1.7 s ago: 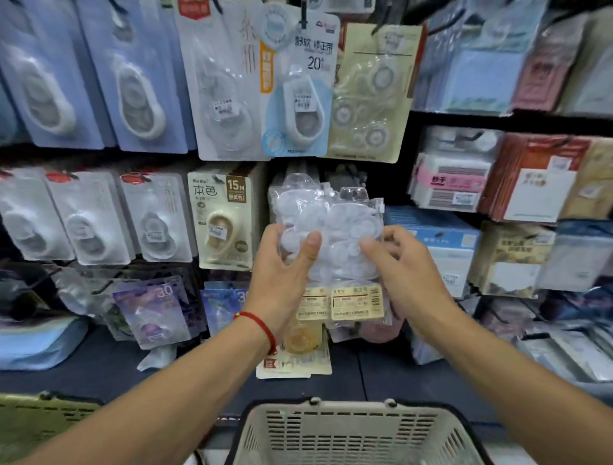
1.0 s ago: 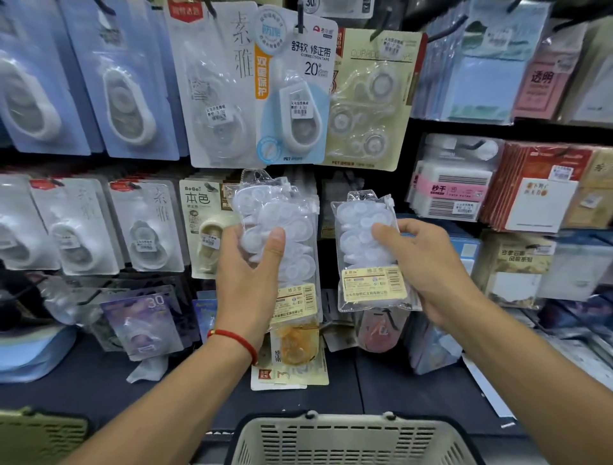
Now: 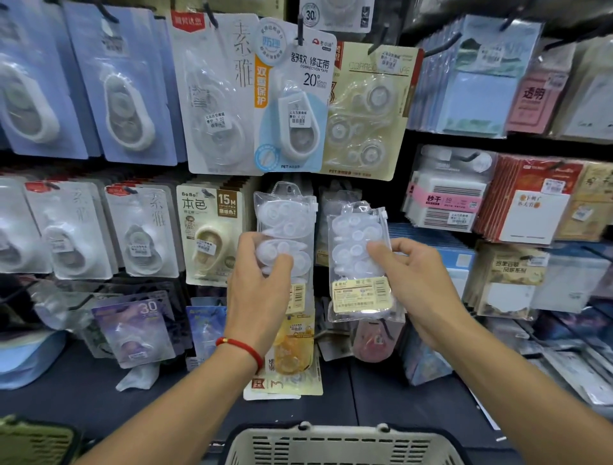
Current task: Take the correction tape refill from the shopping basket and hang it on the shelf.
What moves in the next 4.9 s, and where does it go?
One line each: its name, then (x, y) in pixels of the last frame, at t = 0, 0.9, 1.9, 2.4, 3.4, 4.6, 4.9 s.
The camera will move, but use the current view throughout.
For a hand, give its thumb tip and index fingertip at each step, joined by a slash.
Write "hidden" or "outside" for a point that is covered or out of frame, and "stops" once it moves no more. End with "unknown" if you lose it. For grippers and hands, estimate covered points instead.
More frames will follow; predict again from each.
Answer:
clear correction tape refill pack: (285, 247) (355, 264) (336, 228) (336, 228) (336, 228) (336, 228) hidden
clear correction tape refill pack: hidden hidden hidden hidden hidden (332, 332) (353, 260)
clear correction tape refill pack: hidden hidden hidden hidden hidden (308, 340) (285, 268)
clear correction tape refill pack: hidden hidden hidden hidden outside (293, 339) (261, 260)
left hand: (285, 252)/(281, 248) (337, 276)/(328, 240) (295, 379)/(313, 350) outside outside (321, 348)/(320, 322) (281, 278)/(272, 237)
right hand: (367, 237)/(367, 252) (365, 248)/(362, 259) (349, 341)/(347, 337) outside outside (326, 329)/(342, 313) (363, 248)/(361, 252)

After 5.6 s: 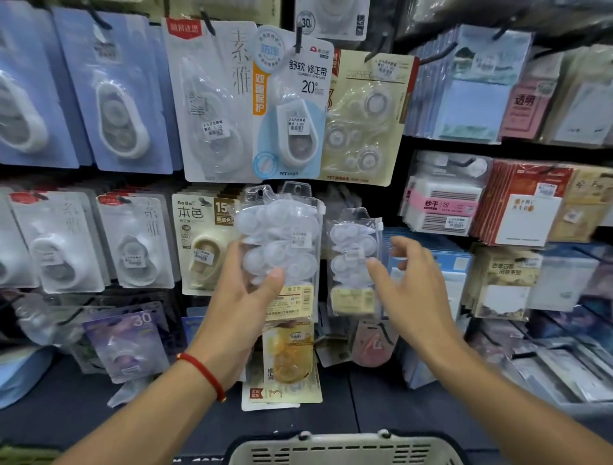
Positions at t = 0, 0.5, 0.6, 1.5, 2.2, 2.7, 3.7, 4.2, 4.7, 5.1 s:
clear correction tape refill pack: (290, 254) (360, 270) (363, 270) hidden hidden hidden hidden hidden hidden hidden
clear correction tape refill pack: (261, 247) (293, 262) (292, 261) (359, 269) (340, 231) (334, 220) hidden hidden hidden hidden
left hand: (283, 266)/(272, 233) (305, 271)/(299, 250) (298, 269)/(297, 248) (342, 297)/(334, 262) (287, 304)/(297, 252) (275, 311)/(294, 250) outside outside outside outside
right hand: (369, 256)/(380, 238) (369, 252)/(369, 251) (372, 249)/(370, 249) (377, 250)/(370, 264) (335, 285)/(330, 243) (332, 266)/(322, 220) outside outside outside outside

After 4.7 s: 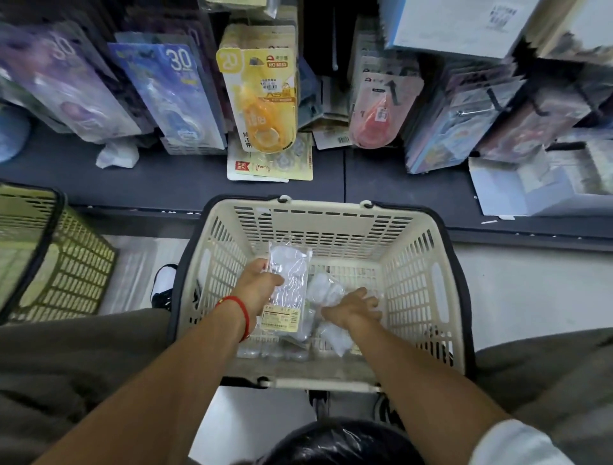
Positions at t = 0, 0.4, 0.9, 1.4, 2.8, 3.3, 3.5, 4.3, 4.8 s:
clear correction tape refill pack: hidden hidden (330, 295) (334, 260) outside outside outside hidden hidden
clear correction tape refill pack: (330, 302) (355, 289) (285, 290) (281, 284) outside outside outside outside outside
clear correction tape refill pack: (285, 288) (298, 294) (270, 296) (265, 287) hidden hidden hidden outside outside
left hand: (281, 281)/(277, 264) (309, 268)/(290, 271) (285, 294)/(263, 266) (271, 275)/(270, 277) outside outside outside outside outside
right hand: (318, 306)/(369, 290) (355, 275)/(354, 263) (337, 309)/(345, 277) (340, 266)/(341, 255) outside outside outside outside outside

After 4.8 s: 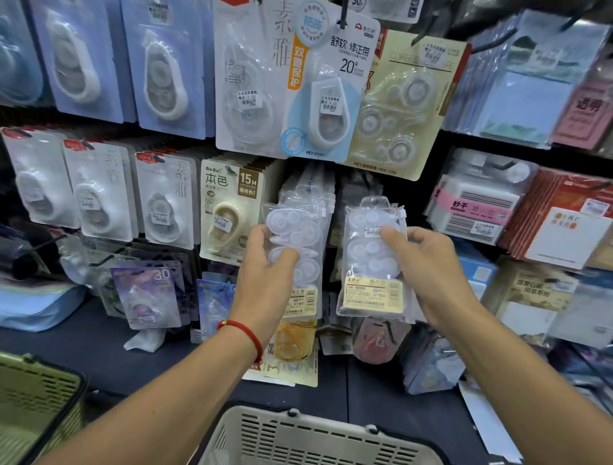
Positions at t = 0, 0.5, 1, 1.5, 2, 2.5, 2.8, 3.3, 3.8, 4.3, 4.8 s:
clear correction tape refill pack: (295, 259) (355, 269) (369, 257) (358, 213) (353, 231) stops
clear correction tape refill pack: hidden hidden hidden hidden hidden hidden outside (314, 453) outside hidden hidden
left hand: (295, 249)/(293, 227) (348, 275)/(336, 236) (352, 286)/(340, 243) (292, 292)/(317, 231) (271, 348)/(291, 315) outside outside outside outside (266, 462)/(216, 449) outside/(231, 464)
right hand: (384, 225)/(379, 238) (374, 230)/(368, 248) (386, 224)/(388, 232) (345, 272)/(349, 218) (349, 308)/(343, 292) outside outside outside/(309, 458) outside/(326, 427) outside outside

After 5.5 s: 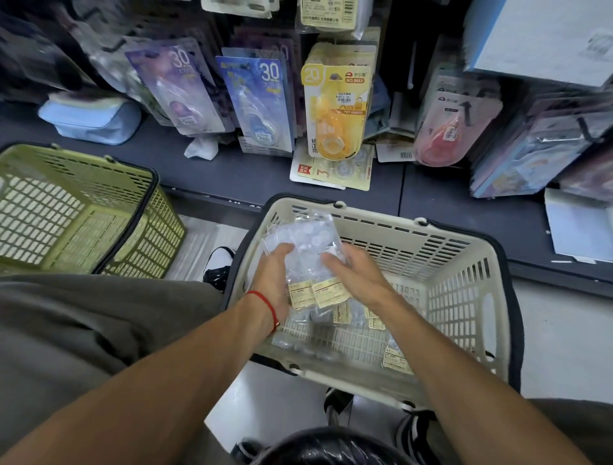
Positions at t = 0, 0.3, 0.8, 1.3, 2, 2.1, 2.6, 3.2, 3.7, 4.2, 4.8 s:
clear correction tape refill pack: hidden hidden (343, 268) (420, 95) outside outside outside hidden hidden hidden hidden
clear correction tape refill pack: (319, 261) (288, 250) (282, 244) (349, 85) outside outside outside outside outside hidden hidden
clear correction tape refill pack: (287, 264) (262, 250) (258, 241) hidden hidden hidden hidden outside outside outside outside
left hand: (300, 244)/(298, 254) (288, 239)/(262, 235) (282, 228)/(250, 218) (377, 65)/(323, 40) outside outside outside outside outside outside outside
right hand: (323, 250)/(321, 258) (315, 290)/(316, 285) (337, 300)/(354, 257) (417, 38)/(423, 51) outside outside outside outside outside outside outside

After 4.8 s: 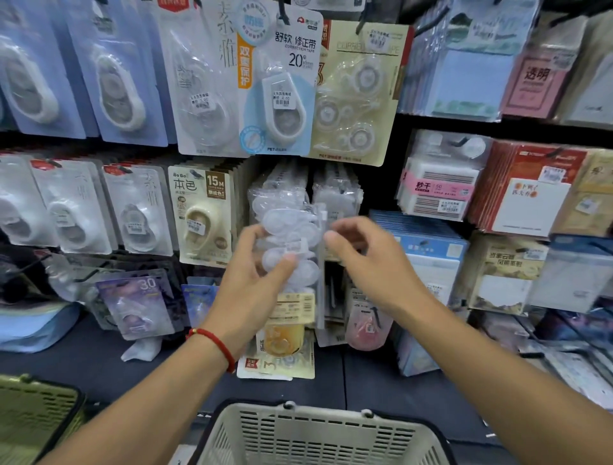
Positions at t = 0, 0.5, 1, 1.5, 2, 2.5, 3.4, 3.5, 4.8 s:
clear correction tape refill pack: (290, 261) (339, 245) (333, 217) stops
bunch of clear correction tape refill packs: outside outside outside outside outside outside outside outside (284, 429)
clear correction tape refill pack: outside outside outside outside outside outside outside outside (322, 430)
left hand: (293, 255)/(283, 230) (312, 277)/(303, 230) (276, 287)/(287, 233) (249, 388)/(270, 360) outside outside outside outside (294, 427)/(287, 386)
right hand: (329, 234)/(330, 231) (357, 213)/(351, 224) (327, 271)/(320, 225) (322, 359)/(316, 355) outside outside outside outside (316, 402)/(332, 380)

